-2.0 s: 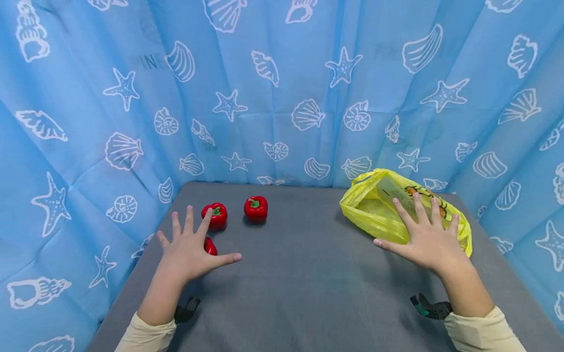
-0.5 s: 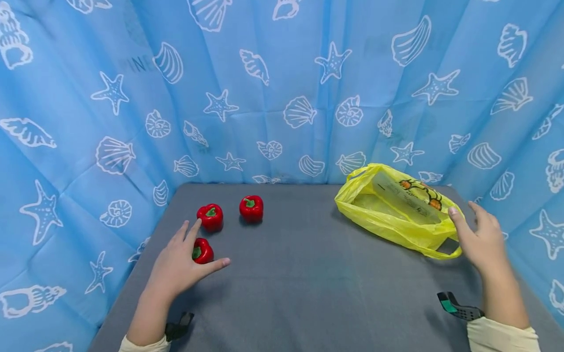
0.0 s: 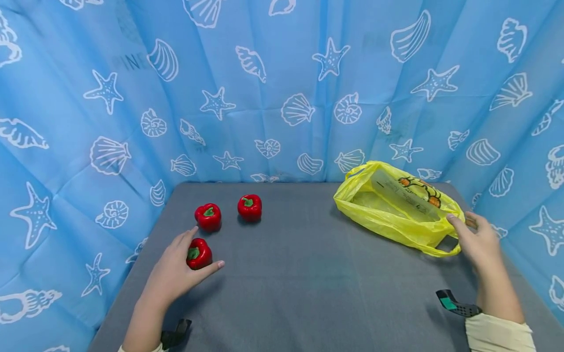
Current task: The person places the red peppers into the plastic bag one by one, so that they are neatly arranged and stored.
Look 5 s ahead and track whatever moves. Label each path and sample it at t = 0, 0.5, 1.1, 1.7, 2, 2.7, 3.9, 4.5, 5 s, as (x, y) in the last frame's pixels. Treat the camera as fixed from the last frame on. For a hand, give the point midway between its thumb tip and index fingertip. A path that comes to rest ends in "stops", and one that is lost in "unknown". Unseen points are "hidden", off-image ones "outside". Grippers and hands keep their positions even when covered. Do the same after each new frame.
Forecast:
red bell pepper: (198, 254) (198, 255) (199, 254) (214, 249) (232, 245) (275, 236) (323, 220) (360, 198) (387, 193)
left hand: (214, 246) (210, 251) (209, 254) (224, 248) (243, 245) (285, 236) (331, 219) (368, 197) (397, 193)
right hand: (470, 214) (464, 212) (460, 213) (458, 213) stops

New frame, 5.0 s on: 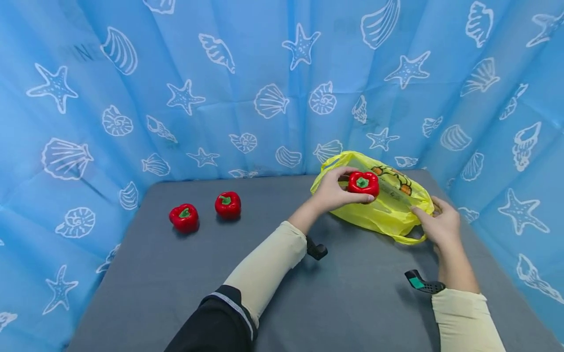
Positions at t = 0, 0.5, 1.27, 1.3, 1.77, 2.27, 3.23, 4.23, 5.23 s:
red bell pepper: (363, 185) (379, 190) (385, 198) (385, 197) (387, 202) (384, 207) stops
red bell pepper: (227, 204) (227, 204) (227, 204) (227, 204) (227, 204) (227, 204) (227, 204) (224, 203) (240, 198)
left hand: (373, 184) (388, 189) (392, 196) (392, 196) (394, 201) (381, 200) (250, 189) (233, 201) (247, 196)

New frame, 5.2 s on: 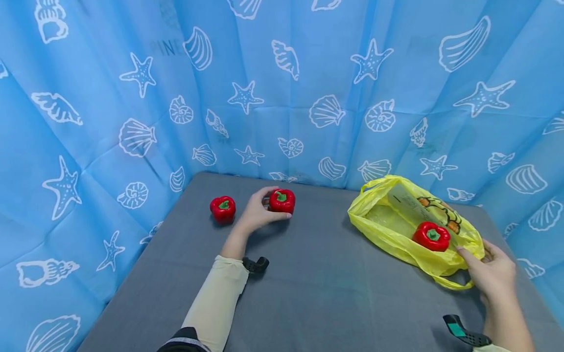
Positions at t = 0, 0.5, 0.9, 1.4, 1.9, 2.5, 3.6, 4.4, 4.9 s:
red bell pepper: (282, 201) (323, 200) (360, 205) (392, 213) (404, 214) (410, 219) (407, 225) stops
left hand: (289, 200) (332, 199) (368, 205) (401, 214) (415, 216) (419, 221) (416, 224) (344, 209) (265, 190)

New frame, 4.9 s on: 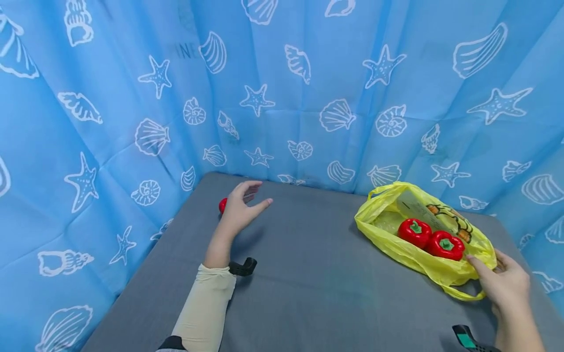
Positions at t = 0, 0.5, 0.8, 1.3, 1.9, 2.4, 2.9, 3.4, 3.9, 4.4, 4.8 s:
red bell pepper: (224, 205) (224, 205) (224, 205) (231, 207) (233, 207) (239, 207) (245, 205) (262, 207) (291, 205) (338, 207) (369, 210)
left hand: (274, 191) (242, 196) (239, 197) (238, 201) (241, 206) (247, 206) (253, 204) (271, 207) (301, 205) (347, 207) (379, 211)

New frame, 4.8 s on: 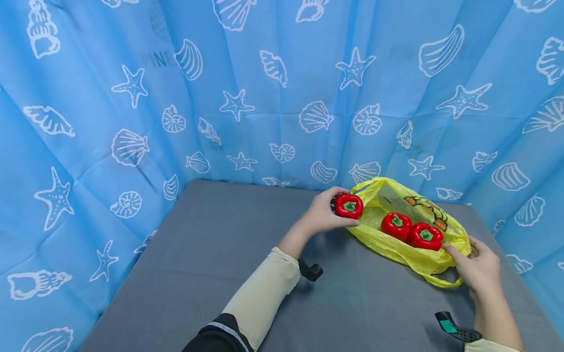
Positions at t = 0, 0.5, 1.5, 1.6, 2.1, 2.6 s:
red bell pepper: (349, 207) (368, 207) (375, 211) (375, 211) (372, 214) (372, 214)
left hand: (360, 207) (378, 207) (383, 209) (384, 209) (380, 214) (381, 213)

